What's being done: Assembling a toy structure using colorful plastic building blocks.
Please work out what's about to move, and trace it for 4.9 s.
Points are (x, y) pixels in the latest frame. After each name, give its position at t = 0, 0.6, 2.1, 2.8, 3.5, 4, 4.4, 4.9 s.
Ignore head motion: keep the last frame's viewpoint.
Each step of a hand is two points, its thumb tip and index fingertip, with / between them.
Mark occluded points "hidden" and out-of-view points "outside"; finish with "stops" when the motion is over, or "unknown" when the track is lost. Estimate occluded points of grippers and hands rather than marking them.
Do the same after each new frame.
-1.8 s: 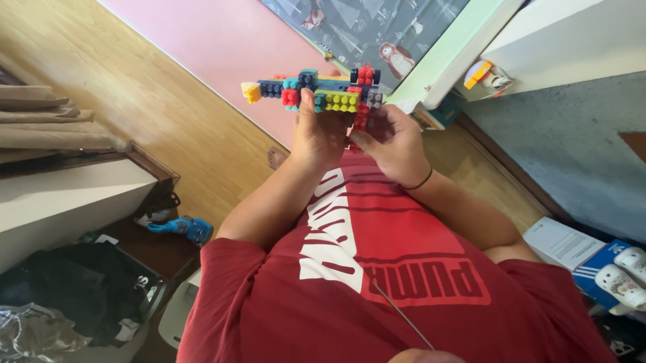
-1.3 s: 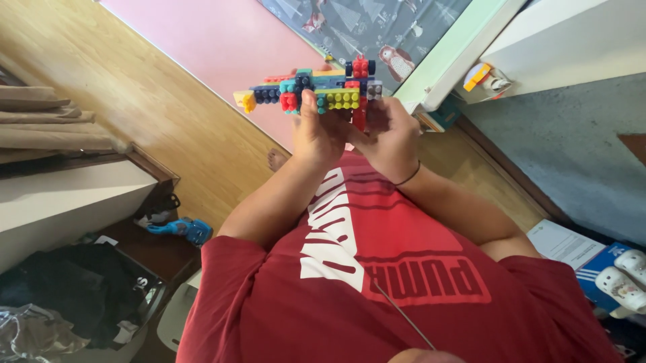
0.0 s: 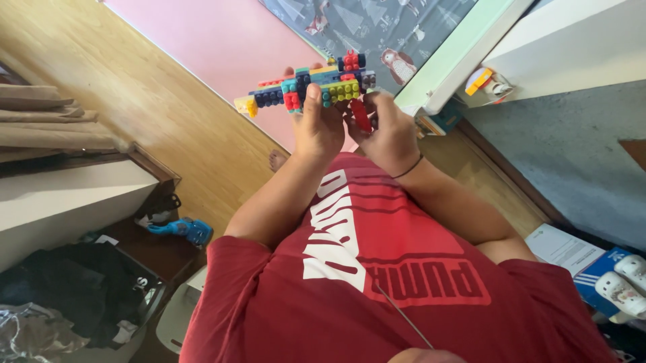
multicolored building block structure: (307, 89) (306, 86) (299, 87) (309, 103) (316, 110) (315, 103) (316, 104) (317, 112)
red block with gray wheels: (361, 116) (359, 117) (369, 137) (392, 147) (400, 147) (413, 123) (407, 135) (401, 135)
red block with navy wheels: (351, 61) (350, 63) (342, 67) (362, 117) (376, 115) (382, 114) (374, 117) (372, 145)
small gray block: (368, 79) (365, 80) (354, 85) (359, 146) (375, 149) (370, 145) (372, 143) (360, 168)
left hand: (310, 91)/(292, 68) (304, 83)/(305, 67) (290, 81)/(313, 69) (289, 124)/(318, 65) (304, 141)/(322, 59) (301, 110)/(329, 66) (297, 108)/(330, 70) (301, 126)/(330, 64)
right hand: (348, 118)/(366, 97) (347, 124)/(357, 95) (376, 118)/(361, 113) (348, 162)/(366, 120) (366, 158)/(374, 111) (390, 119)/(385, 112) (380, 137)/(384, 122) (383, 146)/(371, 131)

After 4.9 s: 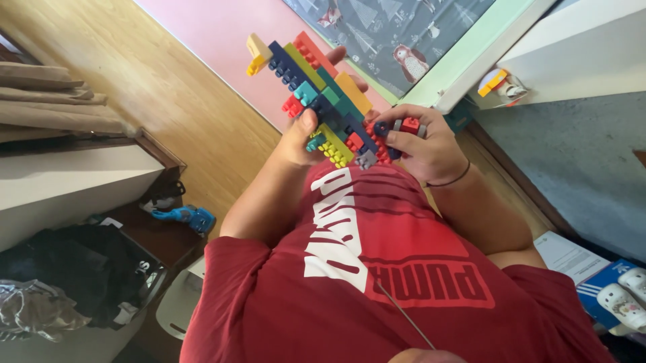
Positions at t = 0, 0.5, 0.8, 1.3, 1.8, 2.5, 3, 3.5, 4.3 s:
multicolored building block structure: (323, 101) (327, 100) (328, 100) (327, 91) (329, 88) (322, 92) (326, 89) (326, 89) (332, 94)
red block with gray wheels: (410, 127) (406, 131) (406, 129) (399, 129) (391, 127) (397, 148) (394, 158) (392, 161) (382, 175)
red block with navy wheels: (380, 136) (380, 134) (384, 127) (378, 125) (372, 123) (375, 143) (370, 148) (370, 150) (362, 167)
small gray block: (366, 159) (367, 158) (375, 154) (376, 142) (367, 145) (359, 153) (348, 155) (349, 159) (339, 170)
left hand: (306, 114)/(339, 51) (313, 114)/(335, 51) (325, 116)/(334, 49) (332, 94)/(325, 55) (331, 87)/(331, 62) (328, 139)/(342, 57) (316, 134)/(351, 57) (315, 134)/(357, 62) (290, 137)/(363, 71)
right hand: (391, 138)/(379, 122) (385, 155)/(377, 120) (382, 152)/(377, 114) (373, 156)/(369, 114) (366, 147)/(365, 116) (359, 172)/(375, 111) (356, 172)/(371, 121) (356, 174)/(371, 124) (347, 185)/(361, 137)

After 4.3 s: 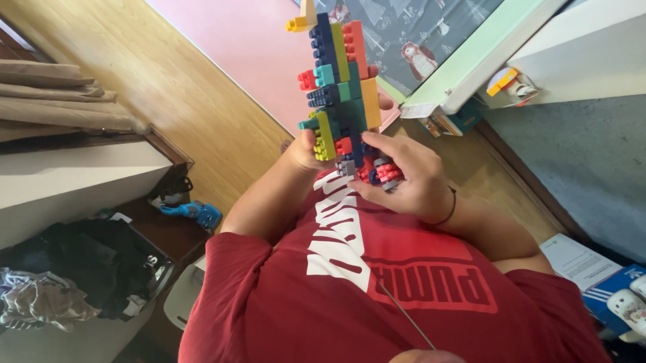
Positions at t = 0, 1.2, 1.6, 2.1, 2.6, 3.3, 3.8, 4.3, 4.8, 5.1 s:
multicolored building block structure: (340, 91) (333, 87) (324, 88) (345, 100) (335, 94) (340, 94) (366, 129) (369, 128) stops
red block with gray wheels: (389, 173) (400, 160) (425, 156) (435, 132) (423, 147) (413, 146) (446, 95) (444, 95) (448, 99) (447, 103)
red block with navy wheels: (368, 164) (377, 149) (381, 138) (363, 165) (367, 152) (389, 143) (417, 96) (416, 99) (416, 93) (416, 92)
small gray block: (345, 167) (357, 158) (361, 150) (343, 165) (347, 157) (346, 157) (349, 191) (358, 187) (358, 188) (365, 190)
left hand: (297, 132)/(372, 68) (299, 128)/(358, 66) (291, 130)/(348, 54) (306, 131)/(382, 93) (301, 124)/(364, 80) (304, 112)/(374, 83) (333, 148)/(360, 93) (341, 141)/(369, 88) (355, 120)/(372, 91) (360, 120)/(375, 93)
right hand: (353, 183)/(368, 134) (359, 177)/(385, 117) (390, 165)/(412, 123) (452, 124)/(428, 103) (397, 150)/(414, 125) (392, 142)/(400, 120) (422, 96)/(433, 68) (417, 99)/(422, 72) (412, 102)/(430, 74) (414, 106)/(433, 74)

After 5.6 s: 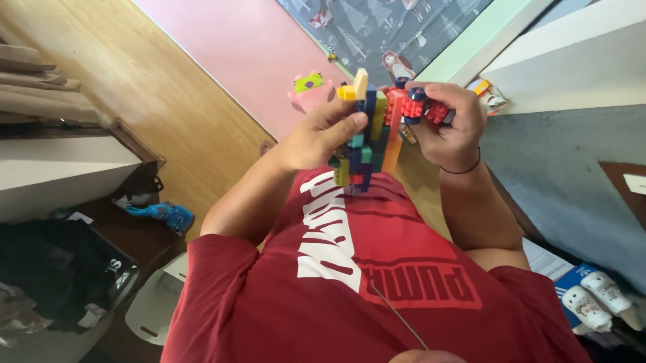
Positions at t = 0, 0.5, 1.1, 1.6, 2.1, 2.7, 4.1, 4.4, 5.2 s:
multicolored building block structure: (369, 136) (366, 146) (361, 147) (354, 150) (353, 143) (355, 143) (362, 133) (355, 124) (356, 112)
red block with gray wheels: (438, 114) (437, 129) (424, 123) (438, 125) (418, 149) (410, 150) (414, 134) (433, 127) (426, 122)
red block with navy wheels: (410, 105) (404, 116) (395, 112) (413, 121) (400, 153) (393, 154) (402, 147) (397, 137) (397, 121)
small gray block: hidden hidden hidden hidden (354, 197) (351, 196) (355, 190) (355, 187) (358, 174)
left hand: (361, 120)/(382, 103) (365, 151)/(380, 92) (356, 143)/(389, 88) (338, 137)/(387, 96) (303, 125)/(369, 116) (349, 151)/(355, 113) (350, 138)/(361, 97) (342, 122)/(358, 87) (334, 104)/(350, 84)
right hand: (401, 114)/(432, 92) (405, 125)/(432, 113) (395, 119)/(406, 99) (410, 128)/(425, 98) (404, 154)/(406, 131) (390, 155)/(395, 137) (425, 124)/(405, 100) (452, 123)/(436, 100) (428, 141)/(445, 113)

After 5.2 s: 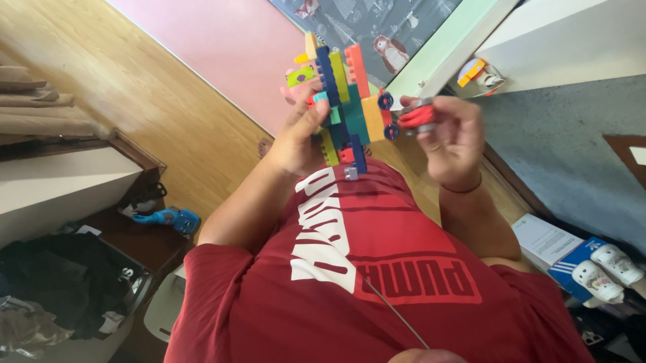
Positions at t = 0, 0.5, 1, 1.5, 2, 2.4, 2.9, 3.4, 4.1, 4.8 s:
multicolored building block structure: (345, 109) (338, 103) (352, 109) (359, 114) (366, 121) (364, 108) (352, 118) (333, 97) (342, 94) (343, 91)
red block with gray wheels: (417, 116) (426, 120) (440, 113) (456, 110) (449, 89) (432, 107) (418, 109) (420, 120) (400, 129) (403, 121)
red block with navy wheels: (388, 116) (384, 105) (395, 122) (398, 130) (405, 144) (404, 106) (395, 112) (381, 79) (383, 71) (383, 64)
small gray block: (351, 172) (356, 166) (358, 170) (354, 173) (352, 182) (366, 169) (374, 185) (373, 155) (384, 147) (392, 141)
left hand: (322, 103)/(338, 81) (338, 132)/(325, 78) (350, 142)/(342, 91) (353, 147)/(343, 90) (355, 147)/(344, 84) (339, 135)/(344, 80) (335, 127)/(377, 95) (301, 104)/(332, 81) (327, 106)/(335, 75) (334, 108)/(327, 73)
right hand: (420, 135)/(436, 105) (429, 128)/(440, 94) (438, 124)/(458, 91) (448, 119)/(471, 90) (435, 103)/(453, 66) (400, 120)/(430, 81) (398, 122)/(414, 87) (419, 129)/(432, 102) (399, 143)/(407, 120) (378, 143)/(403, 109)

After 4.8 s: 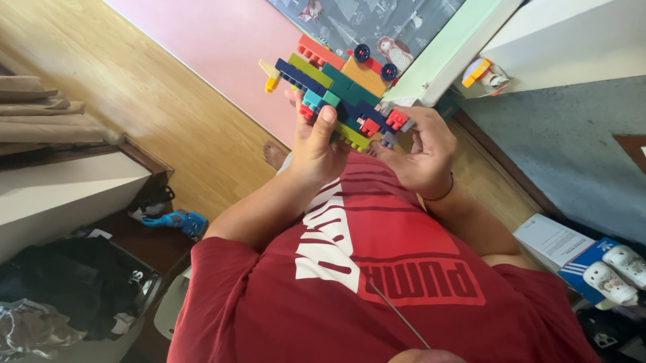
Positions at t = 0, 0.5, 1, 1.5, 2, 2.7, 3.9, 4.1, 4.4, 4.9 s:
red block with gray wheels: (397, 119) (397, 106) (396, 105) (398, 113) (408, 118) (381, 131) (386, 143) (383, 145) (385, 140) (386, 122)
red block with navy wheels: (374, 64) (363, 56) (361, 55) (370, 68) (371, 81) (384, 83) (389, 89) (388, 88) (387, 83) (380, 61)
left hand: (328, 110)/(320, 76) (319, 107)/(316, 77) (318, 105)/(315, 76) (314, 110)/(332, 82) (312, 109)/(324, 68) (349, 130)/(318, 72) (356, 132)/(339, 78) (356, 132)/(342, 83) (355, 129)/(341, 79) (357, 116)/(348, 79)
right hand: (374, 142)/(396, 107) (377, 138)/(414, 123) (373, 138)/(387, 129) (401, 131)/(407, 121) (404, 132)/(427, 141) (385, 132)/(412, 149) (389, 140)/(419, 151) (388, 146)/(416, 154) (395, 138)/(424, 149) (374, 143)/(416, 152)

